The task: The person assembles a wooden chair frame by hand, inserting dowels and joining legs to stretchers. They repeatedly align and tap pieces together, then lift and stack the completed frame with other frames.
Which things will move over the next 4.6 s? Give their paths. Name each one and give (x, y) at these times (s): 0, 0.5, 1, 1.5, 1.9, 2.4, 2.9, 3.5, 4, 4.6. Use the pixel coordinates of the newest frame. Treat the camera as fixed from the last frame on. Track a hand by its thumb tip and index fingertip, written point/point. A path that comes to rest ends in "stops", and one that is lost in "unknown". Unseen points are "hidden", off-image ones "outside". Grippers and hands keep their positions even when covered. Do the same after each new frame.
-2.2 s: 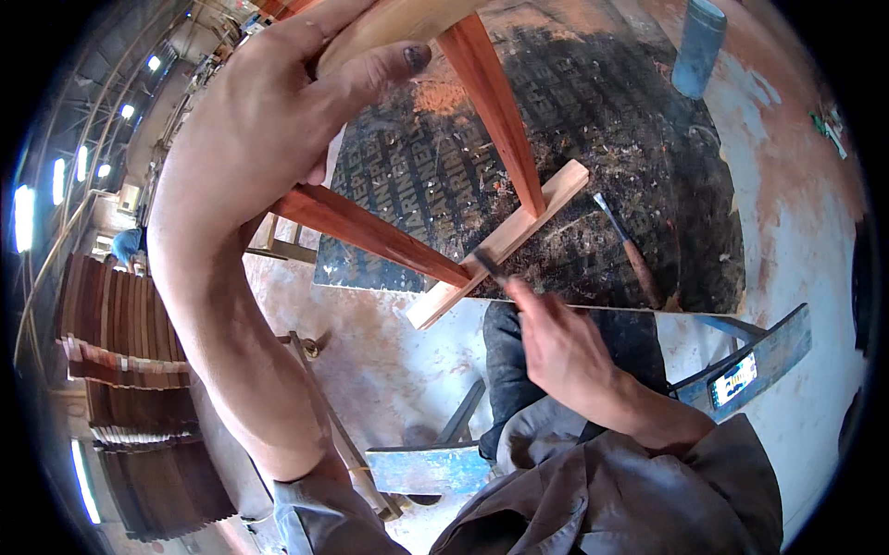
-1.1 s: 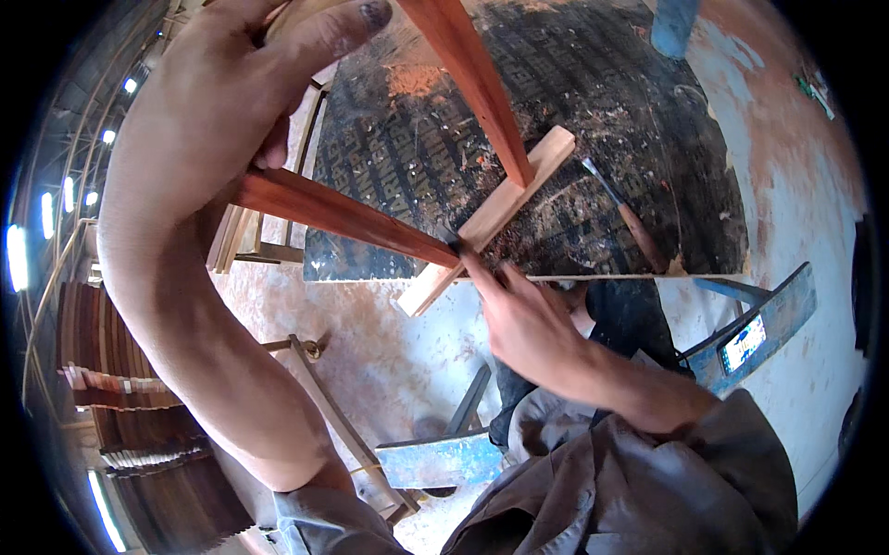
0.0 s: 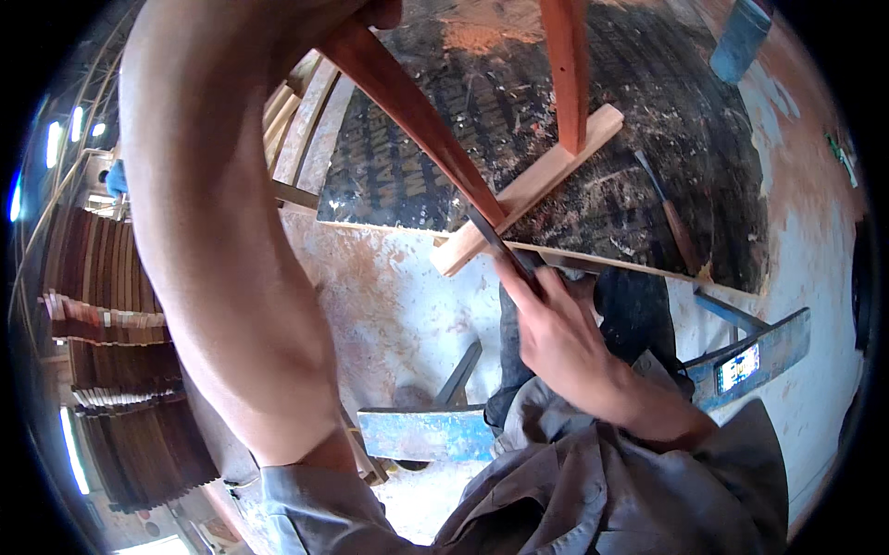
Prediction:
wooden chair frame with two red slats: (479, 97) (488, 92) (518, 101) (490, 80) (483, 87) (499, 74) (481, 50) (428, 36) (398, 169) (222, 123)
flat metal scraping tool with dark handle: (500, 248) (512, 261) (509, 261) (507, 260) (504, 260) (666, 182) (703, 184) hidden hidden (720, 216)
left hand: outside outside outside outside outside outside outside (386, 69)/outside (269, 221)/(232, 185) (192, 128)/(189, 115)
right hand: (528, 311)/(503, 255) (542, 327)/(521, 269) (534, 280)/(499, 228) (546, 329)/(520, 272) (540, 328)/(518, 268) (697, 252)/(701, 207) (714, 233)/(710, 201) (705, 228)/(706, 180) (573, 201)/(574, 201) (266, 152)/(281, 151)

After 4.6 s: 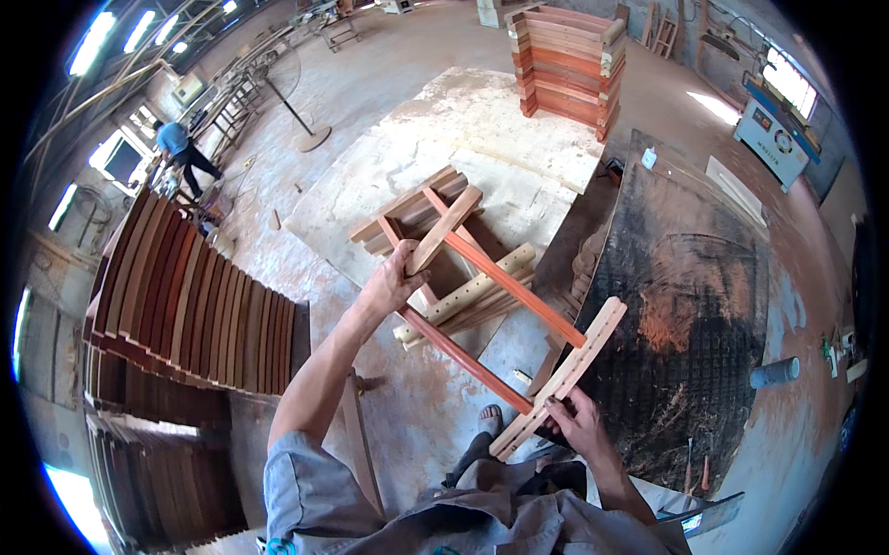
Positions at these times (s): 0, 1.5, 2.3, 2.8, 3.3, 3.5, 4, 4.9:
wooden chair frame with two red slats: (489, 322) (429, 253) (427, 282) (422, 289) (424, 285) (426, 277) (423, 269) (430, 260)
short stack of wooden chair frames: (444, 261) (444, 261) (438, 267) (434, 277) (437, 276) (438, 266) (435, 259) (438, 248)
left hand: (427, 276)/(418, 247) (394, 179)/(396, 198) (427, 178)/(445, 212) (426, 199)/(439, 214) (431, 199)/(442, 213) (435, 180)/(447, 211) (415, 176)/(433, 216) (432, 164)/(444, 198)
right hand: (549, 403)/(549, 397) (494, 317)/(505, 330) (517, 339)/(499, 327) (506, 352)/(489, 339) (498, 362)/(485, 347) (503, 352)/(485, 333) (479, 358)/(467, 340) (505, 341)/(498, 332)

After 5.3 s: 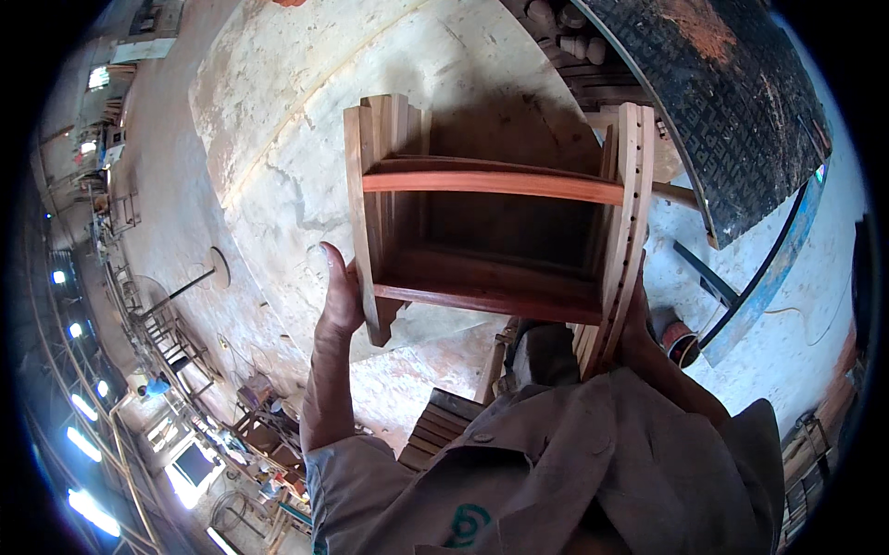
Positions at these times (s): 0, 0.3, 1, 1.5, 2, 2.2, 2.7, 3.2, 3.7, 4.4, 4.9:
wooden chair frame with two red slats: (490, 239) (492, 240) (489, 242) (500, 242) (305, 102) (308, 88) (296, 95) (304, 87) (268, 74) (236, 91) (220, 103)
short stack of wooden chair frames: (493, 226) (494, 227) (491, 226) (506, 224) (315, 108) (321, 96) (316, 103) (326, 98) (292, 87) (265, 102) (242, 119)
left hand: (319, 245)/(393, 243) (338, 250)/(389, 247) unknown
right hand: (646, 250)/(604, 251) (638, 256)/(594, 257) (635, 214)/(600, 218) (631, 211)/(600, 221) (388, 0)/(374, 32) outside/(361, 25) (401, 10)/(389, 39) (441, 33)/(428, 51) (426, 37)/(420, 47) (357, 43)/(362, 55) (355, 76)/(333, 39)

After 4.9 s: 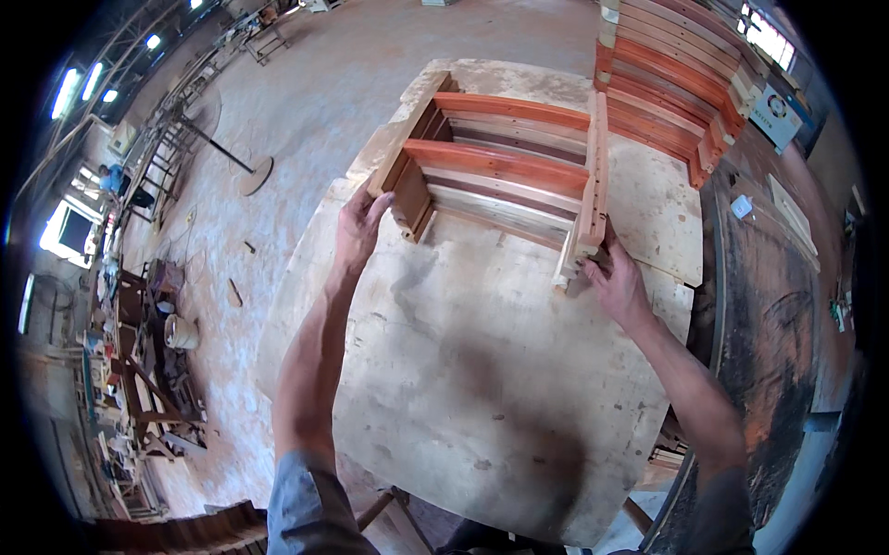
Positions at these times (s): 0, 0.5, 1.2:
wooden chair frame with two red slats: (500, 136) (518, 157) (518, 157)
short stack of wooden chair frames: (496, 176) (506, 225) (506, 225)
left hand: (389, 196)/(378, 174) (478, 400)/(445, 383) outside
right hand: (582, 266)/(602, 220) (578, 495)/(577, 460) (581, 508)/(554, 480)

